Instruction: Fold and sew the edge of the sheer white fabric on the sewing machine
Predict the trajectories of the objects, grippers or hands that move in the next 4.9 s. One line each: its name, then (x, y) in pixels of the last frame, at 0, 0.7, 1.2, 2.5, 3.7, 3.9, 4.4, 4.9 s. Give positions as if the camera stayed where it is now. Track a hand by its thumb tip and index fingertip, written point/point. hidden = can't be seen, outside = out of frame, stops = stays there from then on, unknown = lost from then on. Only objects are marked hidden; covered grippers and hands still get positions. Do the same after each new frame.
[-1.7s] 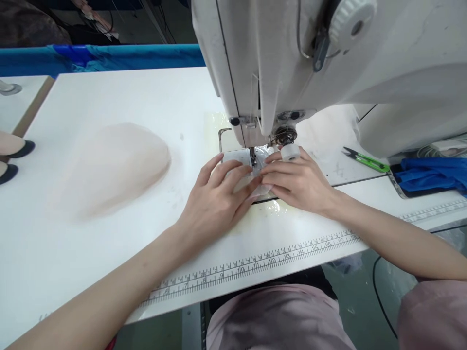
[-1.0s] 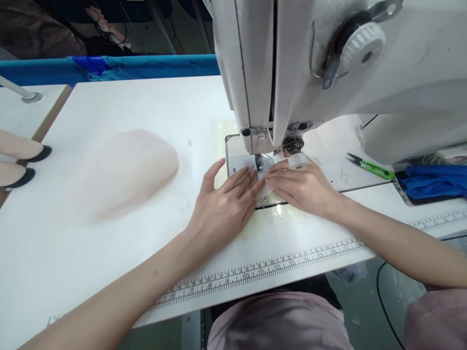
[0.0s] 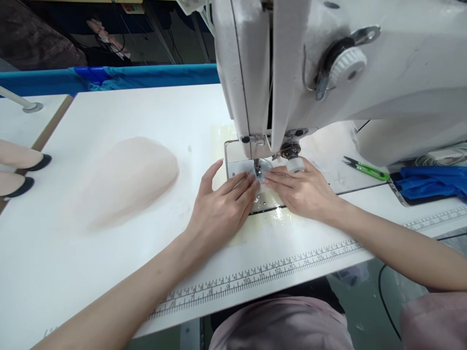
small sheer white fabric piece: (257, 175) (257, 174) (256, 174) (260, 181) stops
left hand: (253, 196)/(266, 185) (254, 192)/(266, 182) (252, 195)/(247, 175) (265, 209)/(263, 183) (253, 206)/(265, 194) (254, 209)/(264, 195) (254, 209)/(265, 195) (248, 187)/(259, 176)
right hand: (278, 184)/(264, 184) (279, 180)/(266, 178) (282, 178)/(268, 176) (273, 183)/(266, 172) (270, 205)/(265, 198) (272, 202)/(269, 206) (273, 201)/(268, 204) (276, 181)/(268, 182)

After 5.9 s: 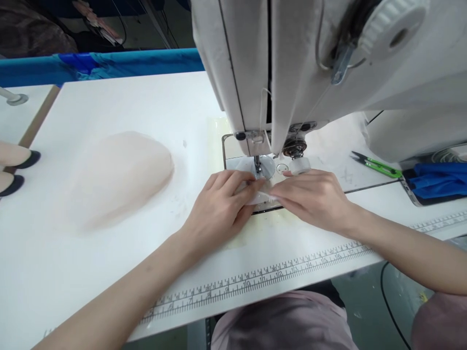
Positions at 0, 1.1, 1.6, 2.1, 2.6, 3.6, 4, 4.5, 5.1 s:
small sheer white fabric piece: (261, 191) (261, 189) (260, 188) (258, 183) (257, 178) (256, 171) (256, 167) (250, 166) (245, 201)
left hand: (251, 198)/(267, 182) (251, 214)/(267, 201) (250, 214)/(266, 199) (248, 204)/(260, 187) (257, 210)/(265, 194) (256, 198)/(258, 178) (257, 193)/(257, 171) (259, 207)/(257, 187) (239, 190)/(233, 199)
right hand: (279, 190)/(273, 195) (278, 205)/(277, 215) (278, 205)/(276, 214) (276, 194)/(268, 201) (273, 191)/(266, 194) (268, 187)/(263, 177) (269, 185)/(264, 172) (277, 179)/(271, 170) (258, 218)/(259, 190)

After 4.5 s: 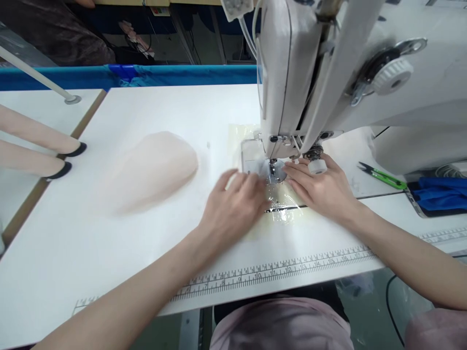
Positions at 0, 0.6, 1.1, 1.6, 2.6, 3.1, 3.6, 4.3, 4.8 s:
small sheer white fabric piece: (267, 167) (262, 197) (264, 186) (262, 188) (262, 189) (264, 190) (266, 190) (268, 197) (265, 202)
left hand: (273, 204)/(272, 186) (258, 186)/(251, 195) (240, 160)/(239, 177) (243, 165)/(241, 179) (244, 167)/(242, 180) (244, 166)/(242, 182) (246, 169)/(243, 185) (272, 194)/(258, 175) (275, 197)/(269, 202)
right hand: (291, 180)/(284, 172) (273, 214)/(274, 189) (277, 209)/(273, 200) (280, 208)/(275, 200) (277, 215)/(270, 207) (279, 214)/(271, 197) (282, 196)/(281, 186) (277, 225)/(270, 202) (284, 204)/(277, 191)

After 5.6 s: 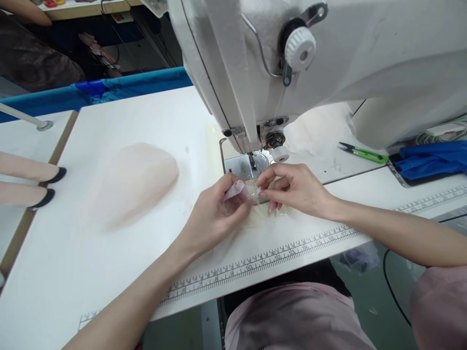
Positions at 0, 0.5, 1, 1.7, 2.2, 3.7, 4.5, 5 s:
small sheer white fabric piece: (248, 198) (247, 200) (247, 202) (247, 204) (250, 211) (251, 190) (258, 188) (257, 184)
left hand: (249, 199)/(244, 198) (247, 198)/(252, 199) (246, 198)/(254, 194) (248, 197)/(250, 198) (252, 203)/(254, 203) (259, 202)/(249, 177) (256, 200)/(267, 187) (252, 195)/(263, 182)
right hand: (261, 196)/(260, 191) (259, 195)/(256, 193) (262, 193)/(256, 194) (261, 196)/(256, 198) (271, 216)/(265, 216) (266, 184)/(263, 190) (273, 177)/(264, 179) (274, 175)/(267, 176)

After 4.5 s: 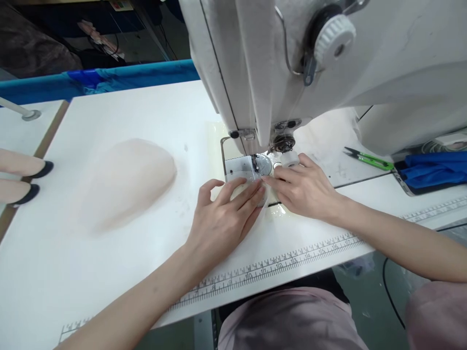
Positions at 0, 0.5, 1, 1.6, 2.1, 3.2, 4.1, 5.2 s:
small sheer white fabric piece: (261, 192) (260, 187) (260, 185) (261, 186) (258, 186) (257, 187) (256, 182) (253, 173)
left hand: (258, 204)/(271, 191) (255, 199)/(266, 185) (257, 197)/(265, 182) (257, 195)/(264, 181) (259, 202)/(259, 192) (257, 194)/(259, 178) (254, 206)/(267, 192) (254, 197)/(263, 183)
right hand: (277, 181)/(267, 182) (278, 178)/(270, 179) (277, 177)/(273, 177) (277, 176)/(272, 177) (277, 181)/(268, 185) (270, 179)/(267, 186) (273, 185)/(271, 193) (269, 181)/(264, 175)

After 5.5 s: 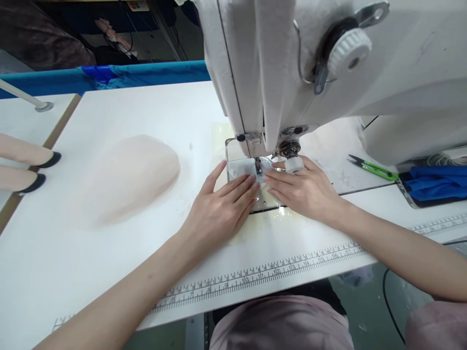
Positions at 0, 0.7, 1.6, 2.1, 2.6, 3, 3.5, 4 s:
small sheer white fabric piece: (255, 175) (255, 171) (256, 165) (256, 172) (257, 174) stops
left hand: (255, 201)/(264, 186) (254, 194)/(265, 181) (257, 197)/(257, 171) (242, 190)/(252, 185) (242, 189)/(261, 180) (250, 197)/(266, 182) stops
right hand: (271, 184)/(267, 179) (269, 183)/(265, 176) (271, 181)/(265, 172) (268, 192)/(259, 189) (268, 189)/(270, 184) (268, 184)/(268, 174) (270, 183)/(267, 173) (282, 184)/(268, 186)

